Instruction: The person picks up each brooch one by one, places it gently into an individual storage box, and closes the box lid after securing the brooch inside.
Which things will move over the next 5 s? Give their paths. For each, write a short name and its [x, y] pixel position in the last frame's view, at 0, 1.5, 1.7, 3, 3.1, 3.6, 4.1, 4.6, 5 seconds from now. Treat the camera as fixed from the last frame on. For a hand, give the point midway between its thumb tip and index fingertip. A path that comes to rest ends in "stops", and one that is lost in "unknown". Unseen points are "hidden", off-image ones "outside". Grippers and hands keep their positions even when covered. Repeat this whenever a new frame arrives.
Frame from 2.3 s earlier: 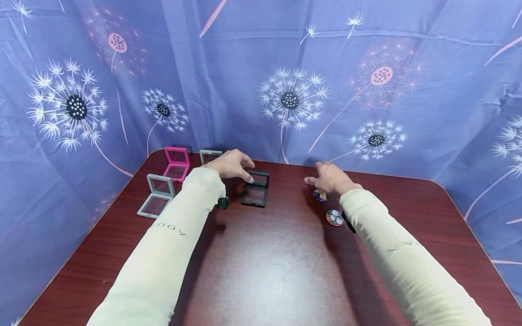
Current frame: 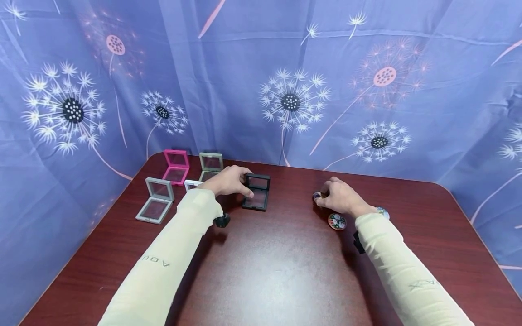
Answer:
blue and orange round brooch: [319, 197] [310, 188] [308, 186] [294, 185] [291, 185] [282, 187] [273, 188] [270, 189] [268, 192]
left hand: [256, 186] [256, 194] stops
right hand: [322, 198] [313, 191] [310, 189] [298, 189] [295, 189] [284, 190] [276, 190] [273, 191] [270, 193]

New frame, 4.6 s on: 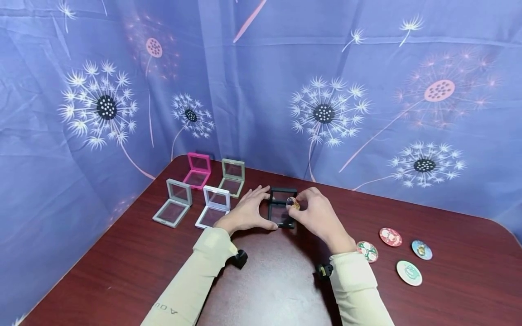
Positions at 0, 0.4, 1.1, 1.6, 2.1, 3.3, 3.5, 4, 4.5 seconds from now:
blue and orange round brooch: [293, 204] [290, 206] [287, 208] [285, 209] stops
right hand: [296, 206] [292, 208] [290, 210] stops

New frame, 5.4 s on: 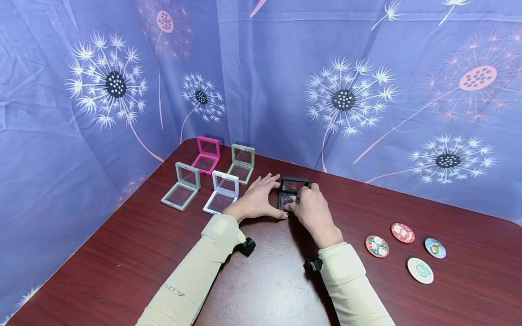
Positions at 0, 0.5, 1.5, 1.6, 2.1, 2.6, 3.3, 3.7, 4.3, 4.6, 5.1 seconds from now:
right hand: [295, 206] [295, 206] [306, 189] [307, 187] [310, 182] [309, 185] [307, 191] [307, 198] [305, 201] stops

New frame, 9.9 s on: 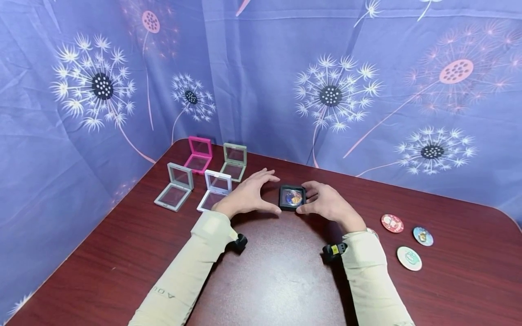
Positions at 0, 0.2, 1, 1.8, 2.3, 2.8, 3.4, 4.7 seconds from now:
black storage box: [292, 197] [295, 197] [301, 195] [314, 193] [321, 192] [322, 192] [327, 191] [345, 192]
blue and orange round brooch: [294, 197] [296, 197] [303, 195] [315, 193] [323, 192] [324, 192] [328, 191] [346, 192]
left hand: [284, 195] [283, 199] [276, 204] [262, 191] [251, 187] [238, 184] [229, 183] [218, 180]
right hand: [302, 197] [304, 197] [311, 196] [324, 195] [331, 194] [332, 194] [337, 193] [355, 194]

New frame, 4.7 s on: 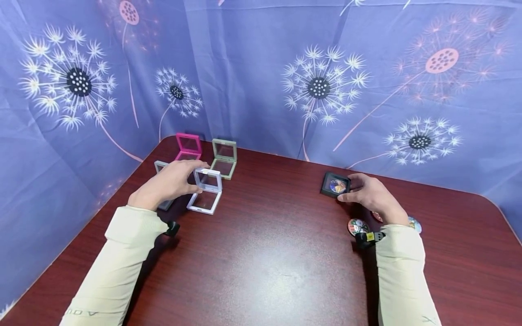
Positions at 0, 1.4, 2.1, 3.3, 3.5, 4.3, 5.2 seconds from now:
black storage box: [335, 186] [359, 189] [364, 190] [370, 190] [372, 190] [383, 190] [399, 193]
blue and orange round brooch: [337, 186] [361, 190] [366, 190] [372, 190] [374, 190] [384, 191] [401, 194]
white storage box: [206, 191] [206, 190] [209, 192] [224, 193] [225, 193] [237, 194] [253, 190]
left hand: [207, 178] [202, 175] [203, 177] [216, 183] [217, 183] [229, 185] [246, 182]
right hand: [346, 187] [370, 192] [375, 193] [382, 193] [385, 192] [395, 193] [414, 197]

